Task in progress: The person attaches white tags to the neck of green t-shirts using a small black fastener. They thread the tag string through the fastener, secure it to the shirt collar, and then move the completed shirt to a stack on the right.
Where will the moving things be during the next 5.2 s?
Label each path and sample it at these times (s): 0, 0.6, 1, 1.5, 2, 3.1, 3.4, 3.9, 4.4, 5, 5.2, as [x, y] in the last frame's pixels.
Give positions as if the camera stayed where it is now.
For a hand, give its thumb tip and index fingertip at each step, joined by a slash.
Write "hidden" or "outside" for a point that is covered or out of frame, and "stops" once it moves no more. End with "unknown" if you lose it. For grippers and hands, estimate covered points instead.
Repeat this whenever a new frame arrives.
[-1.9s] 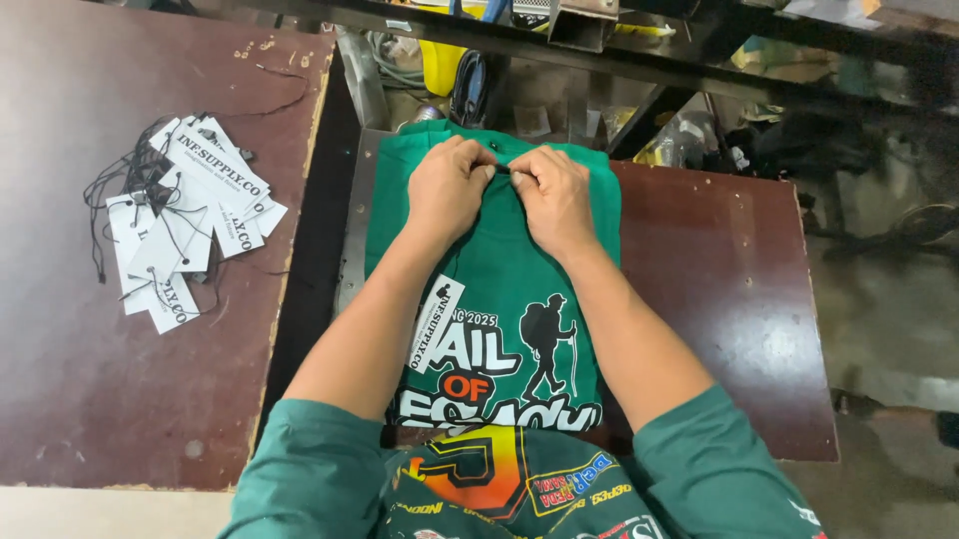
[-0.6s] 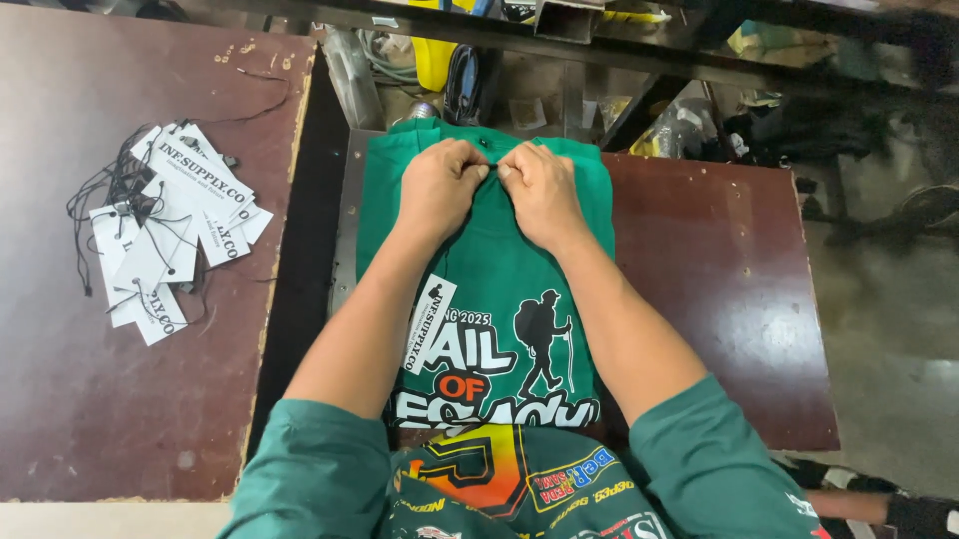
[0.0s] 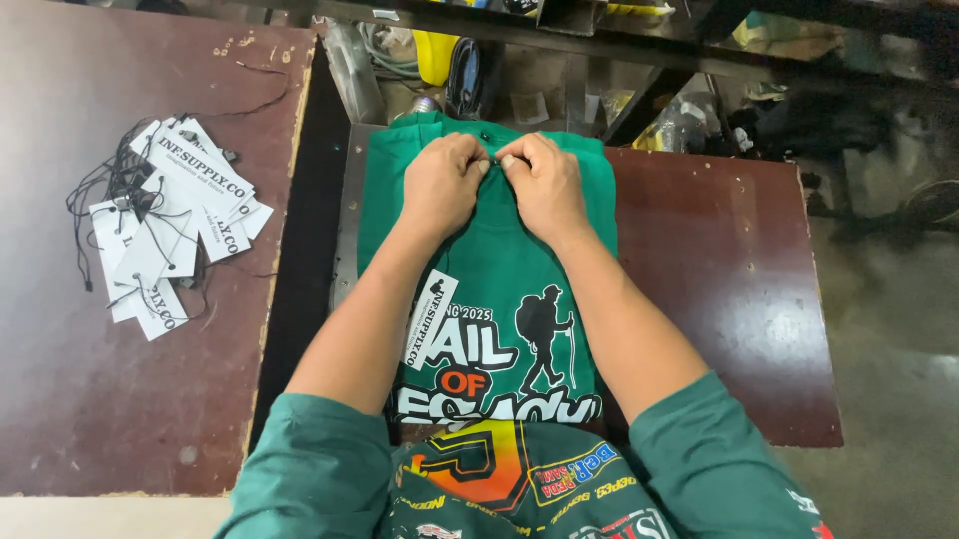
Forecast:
left hand: [485, 164]/[480, 165] [477, 162]/[479, 155] [482, 160]/[481, 161] [488, 164]/[484, 166] [481, 158]/[482, 163] [486, 162]/[481, 170] [486, 162]/[480, 169] [486, 162]/[479, 171] [478, 152]/[486, 144] [493, 158]/[491, 165] [486, 156]/[488, 165]
right hand: [506, 160]/[502, 160] [501, 164]/[505, 166] [500, 165]/[504, 165] [496, 169]/[501, 169] [505, 160]/[504, 161] [494, 167]/[502, 165] [498, 163]/[505, 170] [500, 162]/[506, 172] [513, 161]/[520, 170] [502, 165]/[509, 173] [503, 165]/[507, 172]

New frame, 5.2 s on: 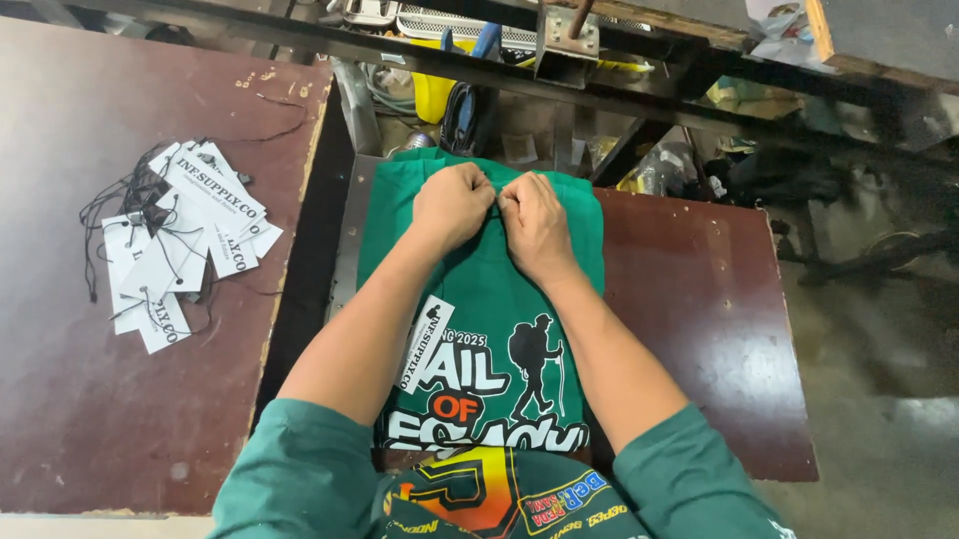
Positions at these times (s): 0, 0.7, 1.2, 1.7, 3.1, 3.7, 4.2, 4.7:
white hang tag with black string: [426, 344] [429, 331] [471, 216] [458, 211] stops
left hand: [486, 190]/[487, 198] [483, 178]/[487, 179] [485, 168]/[482, 169] [566, 340]/[563, 293] [551, 429]/[565, 385] [548, 430]/[558, 384] stops
right hand: [502, 199]/[506, 206] [547, 181]/[539, 183] [655, 215]/[651, 212] [612, 243]/[606, 240] [523, 184]/[503, 158] [542, 183]/[519, 168] [536, 164]/[527, 173] [586, 217]/[589, 224]

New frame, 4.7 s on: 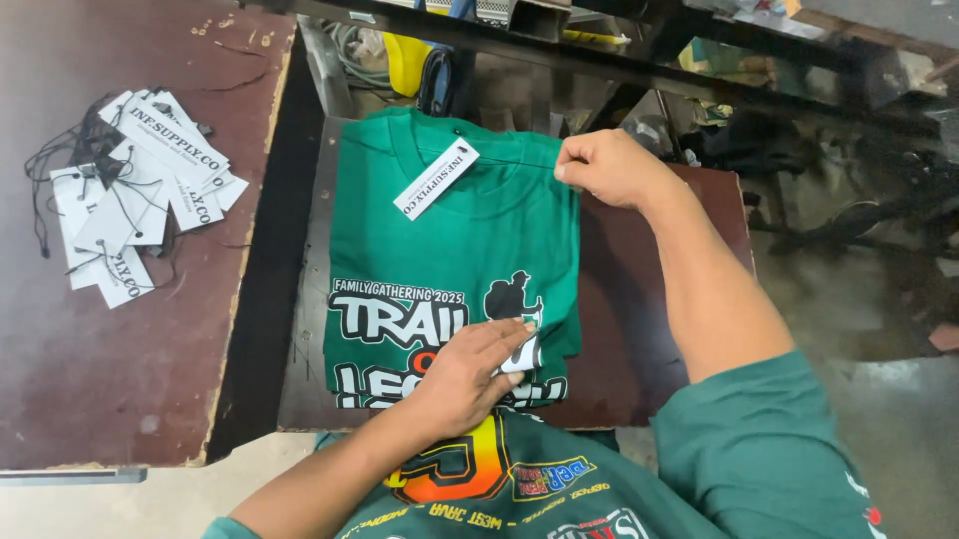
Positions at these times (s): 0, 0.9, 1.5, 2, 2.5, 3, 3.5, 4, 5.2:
folded green printed t-shirt: [454, 260] [458, 267] [461, 269] [507, 259] [663, 270] [665, 283] stops
left hand: [523, 374]/[531, 336] [508, 375]/[530, 329] [547, 367]/[555, 316] [613, 381]/[624, 329] [750, 385]/[762, 343] [733, 353]/[724, 301] [722, 346]/[702, 297] [720, 348]/[696, 294] [76, 142]/[72, 121]
right hand: [561, 174]/[564, 182] [594, 185]/[588, 191] [593, 206]/[587, 184] [591, 187]/[597, 154] [734, 217]/[744, 190] [737, 250]/[744, 223] [718, 255]/[738, 224] [697, 262]/[716, 232] [238, 163]/[222, 133]

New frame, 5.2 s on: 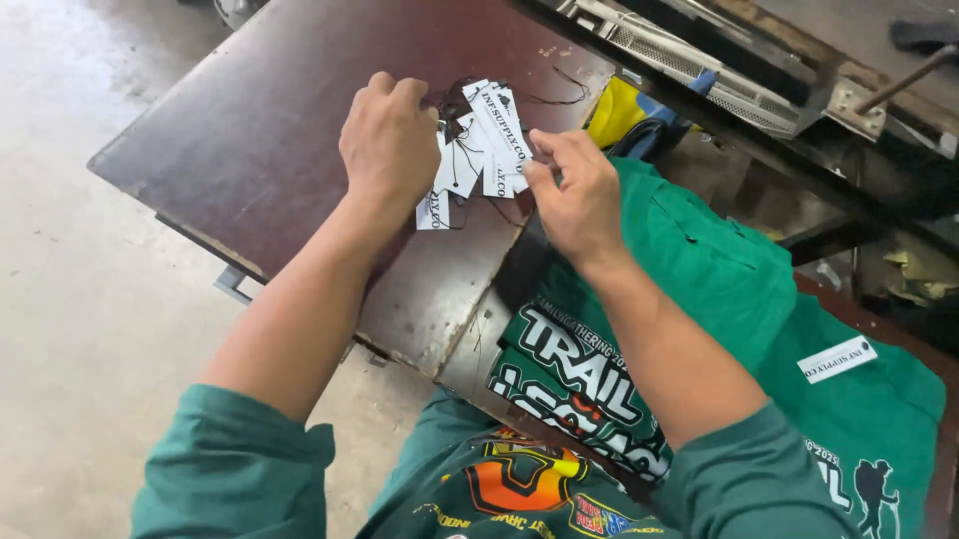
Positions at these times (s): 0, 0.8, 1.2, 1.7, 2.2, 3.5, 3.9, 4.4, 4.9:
white hang tag with black string: [502, 127] [483, 131] [488, 132] [499, 138] [525, 115] [676, 307] [649, 280] [604, 266] [607, 285]
left hand: [421, 108]/[421, 92] [437, 152]/[421, 125] [440, 136]/[427, 78] [434, 97]/[441, 102] [465, 35]/[459, 75] [604, 260]/[613, 241] [678, 316]/[665, 289] [694, 260]/[702, 240] [674, 203]/[672, 203]
right hand: [530, 163]/[531, 137] [519, 143]/[527, 147] [528, 137]/[536, 150] [540, 151]/[553, 162] [564, 149]/[578, 159] [748, 309]/[755, 296] [744, 268]/[754, 272] [703, 241]/[718, 234] [697, 221]/[700, 211]

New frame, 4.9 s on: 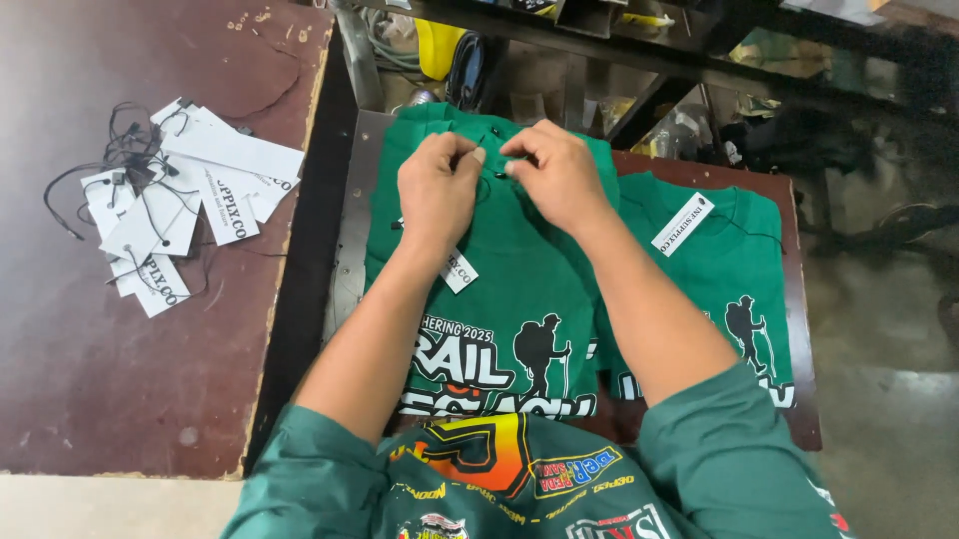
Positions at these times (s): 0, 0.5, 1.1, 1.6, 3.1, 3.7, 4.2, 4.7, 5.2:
left hand: [477, 156]/[475, 156] [504, 175]/[498, 174] [501, 166]/[498, 169] [496, 163]/[494, 162] [492, 163]/[487, 165] stops
right hand: [509, 165]/[506, 155] [521, 156]/[521, 159] [518, 163]/[521, 163] [510, 169]/[513, 163] [517, 177]/[528, 177] stops

